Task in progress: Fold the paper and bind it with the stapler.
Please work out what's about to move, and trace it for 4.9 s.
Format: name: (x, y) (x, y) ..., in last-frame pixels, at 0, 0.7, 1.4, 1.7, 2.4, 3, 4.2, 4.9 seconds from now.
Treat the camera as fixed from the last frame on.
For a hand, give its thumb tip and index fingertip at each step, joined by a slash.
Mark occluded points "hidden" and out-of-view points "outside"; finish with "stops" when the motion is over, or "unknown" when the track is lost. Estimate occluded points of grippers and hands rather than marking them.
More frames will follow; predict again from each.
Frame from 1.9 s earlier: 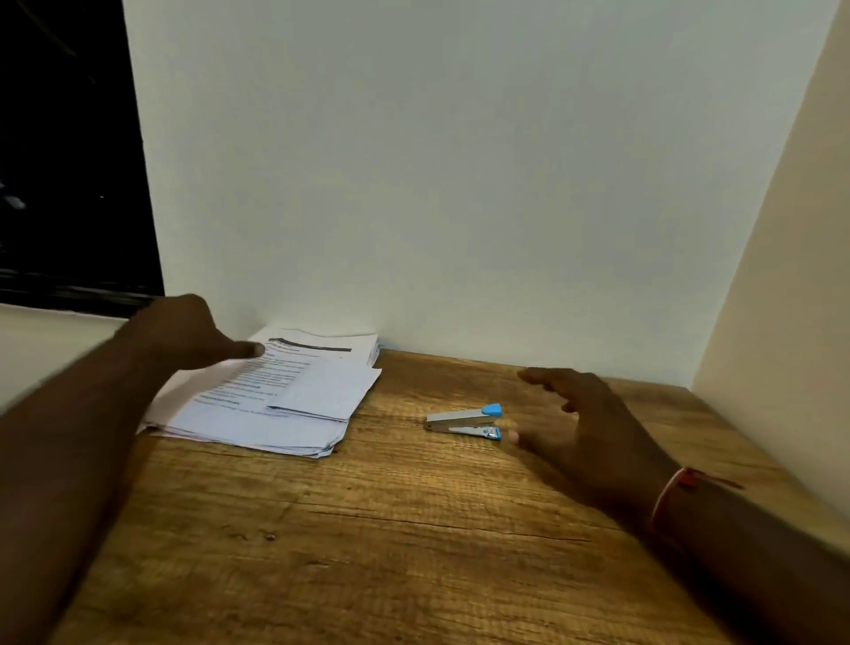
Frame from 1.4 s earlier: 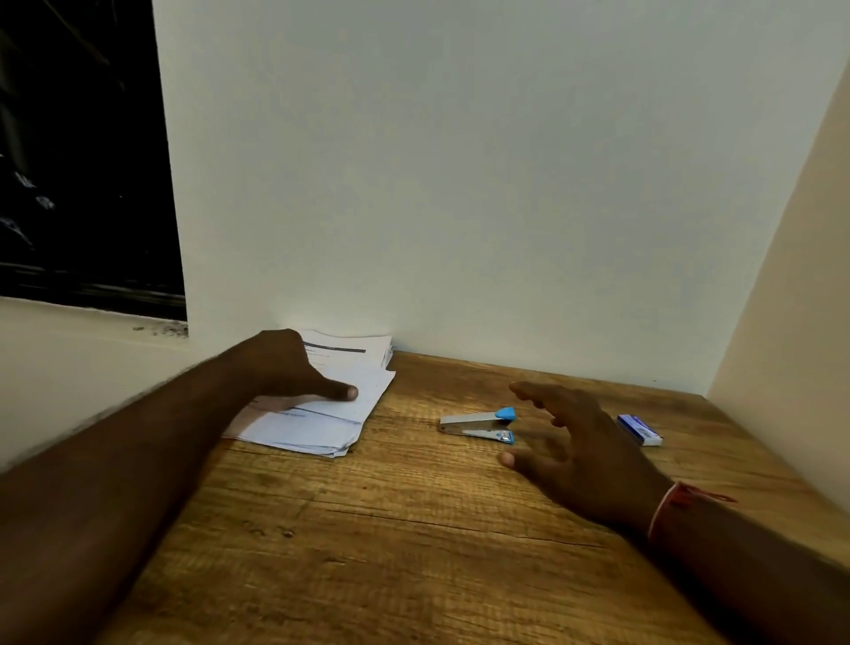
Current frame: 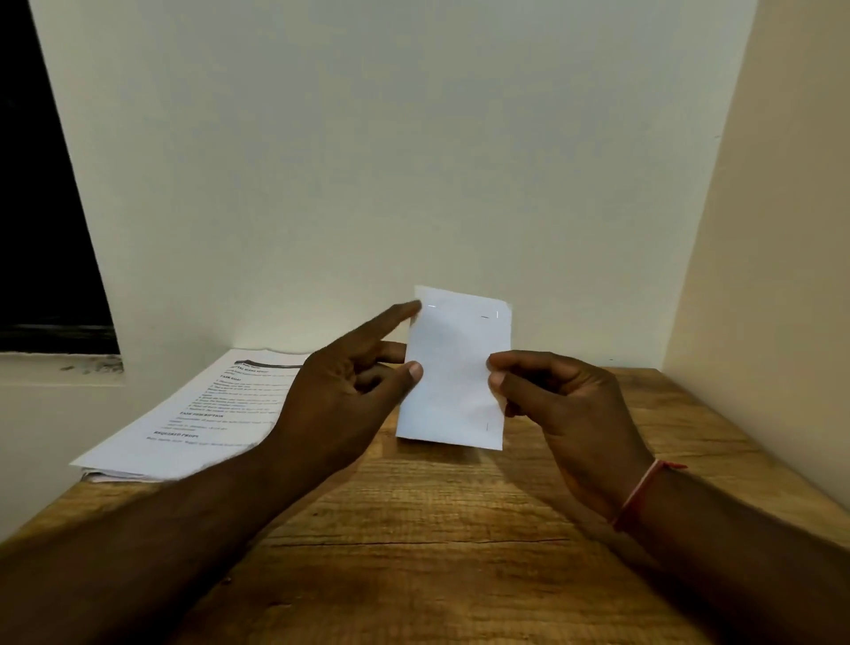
small folded white paper: (456, 368) (458, 384) (459, 417) (467, 435) (471, 465) (463, 467) (448, 471) (467, 429)
left hand: (413, 369)/(412, 309) (425, 389)/(424, 351) (434, 384)/(439, 396) (452, 398)/(450, 417) (470, 427)/(479, 449) (456, 408)/(457, 452) (463, 443)/(436, 461) (442, 374)/(436, 406)
right hand: (503, 381)/(500, 361) (494, 393)/(497, 358) (494, 390)/(496, 386) (487, 389)/(484, 391) (475, 391)/(468, 425) (463, 425)/(466, 431) (460, 497)/(442, 425) (495, 391)/(484, 401)

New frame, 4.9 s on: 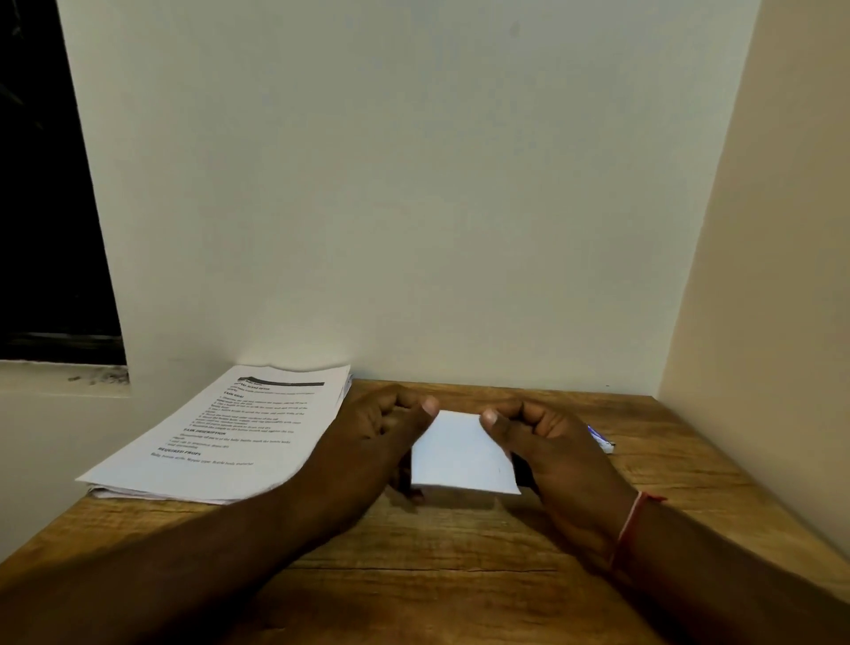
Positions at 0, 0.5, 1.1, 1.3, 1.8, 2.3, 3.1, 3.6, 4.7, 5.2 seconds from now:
small folded white paper: (461, 452) (456, 446) (454, 471) (449, 473) (442, 472) (458, 483) (376, 401) (372, 400) (364, 396) (367, 402)
silver stapler with blue tips: hidden hidden hidden hidden hidden hidden (434, 455) (439, 447) (432, 477) (436, 475)
left hand: (438, 399)/(432, 429) (439, 414)/(439, 433) (460, 438)/(444, 450) (456, 429)/(442, 443) (446, 423)/(417, 402) (442, 465)/(451, 449) (379, 399)/(380, 382) (362, 379)/(377, 378) (356, 362)/(380, 370) (377, 389)/(386, 363)
right hand: (489, 416)/(478, 425) (486, 410)/(475, 417) (468, 431)/(463, 446) (465, 435)/(462, 445) (462, 434)/(462, 452) (475, 432)/(480, 423) (444, 435)/(458, 438) (447, 448)/(450, 450) (438, 487)/(441, 464) (444, 479)/(444, 464)

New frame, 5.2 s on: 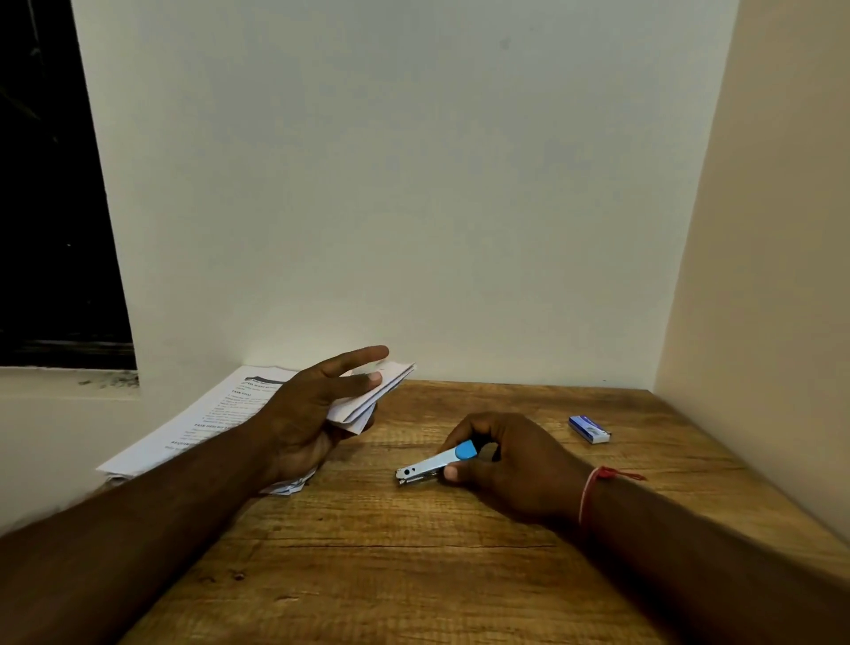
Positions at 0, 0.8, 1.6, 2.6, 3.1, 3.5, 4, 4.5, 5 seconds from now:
small folded white paper: (369, 394) (389, 408) (404, 395) (405, 396) (405, 403) (412, 415) (411, 420) (416, 422) (411, 405)
silver stapler with blue tips: (437, 464) (472, 419) (466, 421) (459, 413) (458, 420) (458, 422) (461, 421) (464, 414) (476, 413)
left hand: (378, 381)/(388, 356) (395, 392)/(399, 369) (410, 392)/(404, 349) (411, 391)/(402, 369) (416, 397)/(408, 373) (425, 410)/(426, 393) (422, 414)/(422, 396) (426, 410)/(421, 389) (413, 393)/(405, 359)
right hand: (444, 467)/(445, 453) (477, 404)/(470, 376) (450, 433)/(451, 412) (442, 425)/(446, 388) (443, 439)/(443, 401) (443, 436)/(441, 402) (447, 435)/(445, 403) (453, 422)/(451, 399) (471, 404)/(454, 395)

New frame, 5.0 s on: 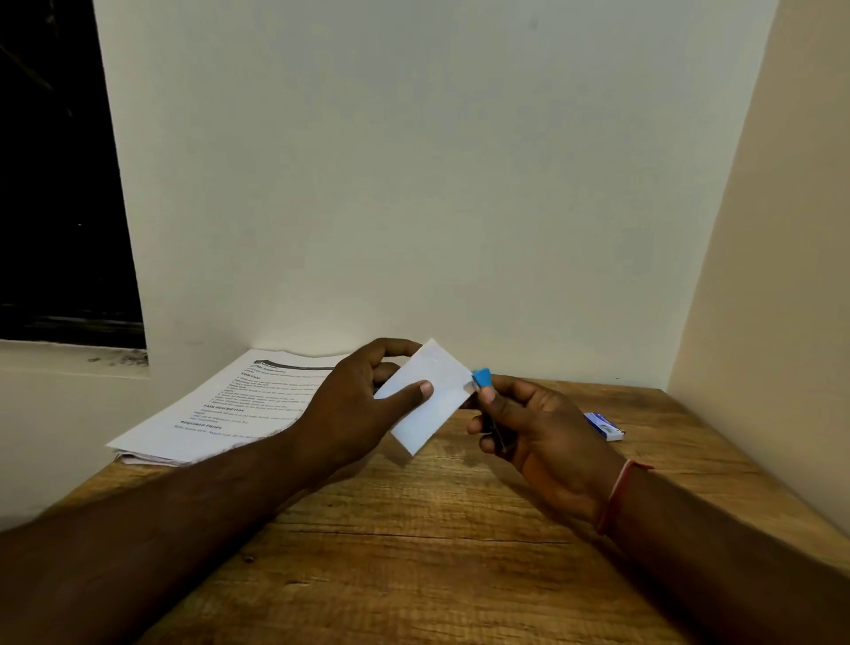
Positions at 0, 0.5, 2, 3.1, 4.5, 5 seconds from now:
small folded white paper: (425, 395) (420, 390) (450, 409) (455, 412) (439, 390) (453, 389)
silver stapler with blue tips: (491, 406) (487, 443) (510, 449) stops
left hand: (427, 383)/(419, 348) (419, 376)/(413, 365) (466, 388)/(446, 397) (460, 393)/(463, 390) (410, 332)/(456, 391) (441, 387)/(438, 378)
right hand: (486, 396)/(468, 387) (472, 451)/(472, 427) (464, 403)/(452, 397) (477, 382)/(470, 396) (464, 412)/(461, 385) (472, 397)/(485, 404)

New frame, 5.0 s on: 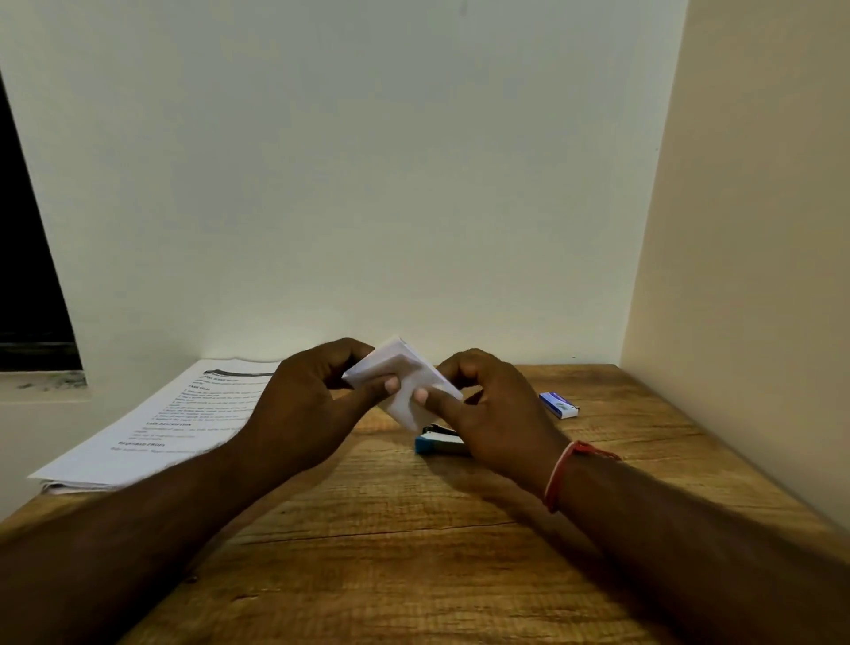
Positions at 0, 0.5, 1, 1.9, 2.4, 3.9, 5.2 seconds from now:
small folded white paper: (402, 383) (407, 377) (403, 377) (367, 385) (378, 386) (377, 383) (407, 383)
silver stapler with blue tips: (445, 442) (445, 442) (445, 442) (427, 409) (418, 412) (415, 410) (426, 449)
left hand: (391, 382)/(387, 373) (375, 357)/(387, 357) (352, 332)/(400, 373) (377, 393)/(369, 364) (391, 402)/(382, 368) (367, 378)/(367, 363) (399, 388)/(401, 384)
right hand: (423, 389)/(436, 395) (432, 383)/(438, 373) (436, 392)/(437, 378) (435, 413)/(435, 414) (426, 414)/(420, 402) (419, 416)/(421, 412) (416, 379)/(412, 386)

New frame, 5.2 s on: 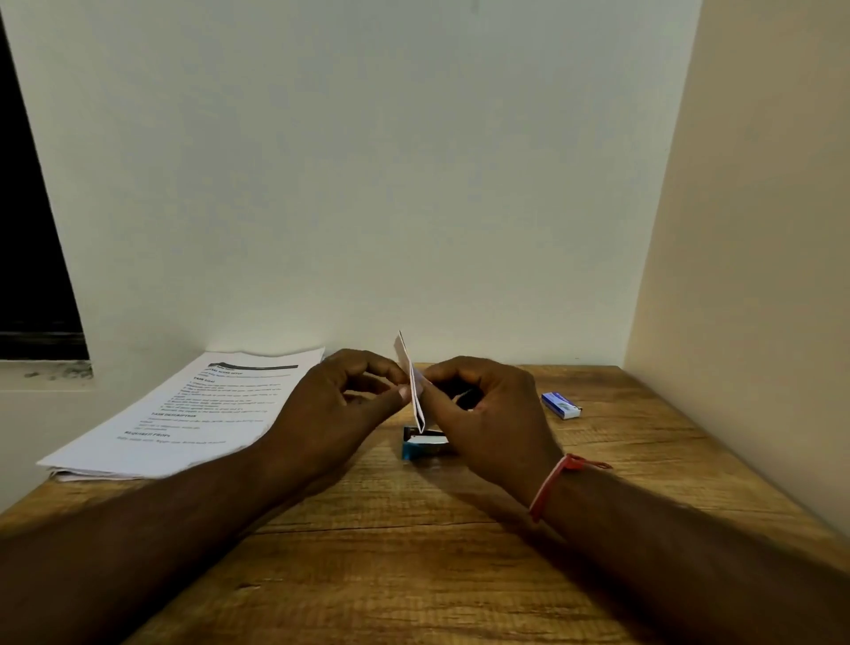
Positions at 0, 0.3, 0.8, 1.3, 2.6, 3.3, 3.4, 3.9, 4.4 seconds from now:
small folded white paper: (412, 382) (409, 383) (412, 389) (411, 393) (405, 373) (396, 367) (385, 363) (384, 357) (394, 360)
silver stapler with blue tips: (430, 444) (430, 444) (430, 444) (430, 444) (430, 444) (430, 444) (436, 445) (426, 400) (420, 408)
left hand: (404, 386)/(406, 383) (406, 373)/(410, 383) (400, 383)/(408, 386) (409, 385)/(413, 383) (401, 403)/(397, 374) (388, 381)/(390, 361) (377, 376)/(379, 357) (380, 388)/(377, 351) (388, 392)/(385, 352)
right hand: (421, 378)/(416, 384) (425, 392)/(419, 383) (416, 387)/(418, 385) (433, 377)/(423, 387) (449, 354)/(438, 376) (426, 395)/(429, 400) (419, 459)/(425, 433) (432, 402)/(426, 403) (426, 407)/(420, 403)

